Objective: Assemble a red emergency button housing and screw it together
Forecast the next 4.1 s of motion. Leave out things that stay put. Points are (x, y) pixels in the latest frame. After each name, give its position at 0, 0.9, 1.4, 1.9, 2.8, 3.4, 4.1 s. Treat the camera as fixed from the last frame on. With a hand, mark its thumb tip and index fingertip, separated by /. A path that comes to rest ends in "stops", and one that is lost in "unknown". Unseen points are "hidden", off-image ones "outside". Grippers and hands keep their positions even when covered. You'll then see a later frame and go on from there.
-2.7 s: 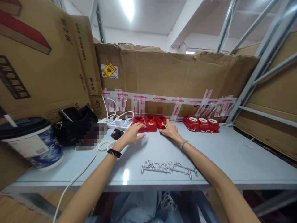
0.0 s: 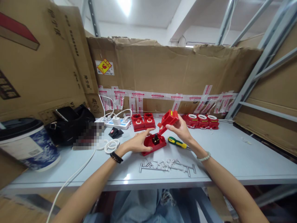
red housing cover with yellow label: (168, 120) (166, 123) (164, 124) (165, 124) (164, 126) (166, 129) (164, 129)
white plastic ring: (111, 145) (152, 120) (157, 124) stops
left hand: (152, 148)/(155, 128) (151, 124)/(152, 115) (158, 129)/(159, 116) (158, 132)/(161, 118) (158, 132)/(159, 118) (158, 134)/(161, 119) (158, 131)/(159, 115)
right hand: (167, 126)/(169, 116) (164, 133)/(166, 115) (161, 138)/(165, 116) (162, 137)/(164, 116) (163, 136)/(164, 117) (164, 133)/(163, 120) (164, 131)/(162, 120)

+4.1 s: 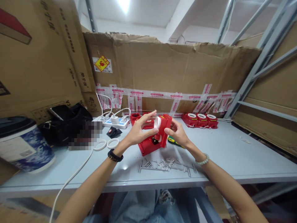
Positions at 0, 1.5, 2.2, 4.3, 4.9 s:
white plastic ring: (157, 124) (156, 125) (156, 125) (162, 131) (157, 121)
left hand: (157, 130)/(158, 114) (155, 126)/(157, 117) (157, 131)/(159, 118) (162, 138)/(168, 125) (162, 136)/(159, 117)

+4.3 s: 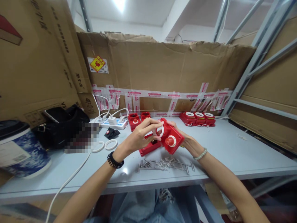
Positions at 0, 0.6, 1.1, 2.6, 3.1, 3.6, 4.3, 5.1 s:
red housing cover with yellow label: hidden (158, 125) (146, 126) (167, 117) stops
white plastic ring: (160, 130) (155, 120) (145, 121) (168, 112) (170, 111) (169, 112) stops
black square plate with red center: (110, 133) (110, 133) (110, 133) (149, 131) (155, 134) (153, 135) stops
left hand: (160, 138)/(166, 124) (160, 135)/(157, 116) (148, 132)/(146, 118) (147, 130)/(146, 130) (155, 135)/(154, 135) (155, 144)/(154, 127) (128, 128)/(126, 127) (126, 134)/(122, 135)

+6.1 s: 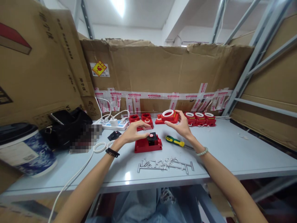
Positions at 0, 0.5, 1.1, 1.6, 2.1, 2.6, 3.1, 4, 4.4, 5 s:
red housing cover with yellow label: (167, 118) (167, 117) (166, 118) (152, 130) (150, 136) (149, 138) stops
white plastic ring: (168, 113) (168, 113) (167, 113) (153, 124) (153, 131) (152, 134) stops
left hand: (149, 134)/(150, 127) (152, 138)/(155, 128) (153, 137)/(154, 128) (152, 138)/(152, 120) (151, 143)/(153, 127) (150, 146)/(154, 131) (151, 148)/(153, 132) (151, 149)/(152, 134) (155, 147)/(155, 132) (154, 147)/(153, 133)
right hand: (166, 122)/(173, 112) (166, 122)/(173, 112) (165, 123)/(173, 112) (153, 136)/(155, 120) (152, 144)/(151, 134) (153, 143)/(151, 137) (153, 144)/(150, 131) (157, 146)/(151, 131) (157, 146)/(151, 132) (173, 139)/(174, 136)

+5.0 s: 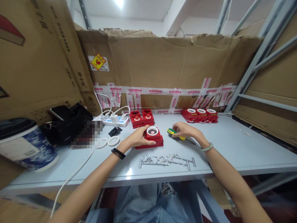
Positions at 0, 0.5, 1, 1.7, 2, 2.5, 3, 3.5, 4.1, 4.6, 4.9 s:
green and yellow screwdriver: (179, 136) (166, 133) (166, 132) (175, 117) (174, 117) (174, 118) (174, 118) (166, 116) (161, 114) stops
right hand: (174, 135)/(176, 132) (162, 130)/(166, 127) (164, 127)/(167, 124) (176, 111)/(180, 112) (175, 111)/(178, 113) (175, 112)/(178, 113) (175, 114)/(178, 114) (164, 112)/(168, 112) (158, 108)/(162, 108) (158, 107)/(155, 104) (157, 105)/(155, 102)

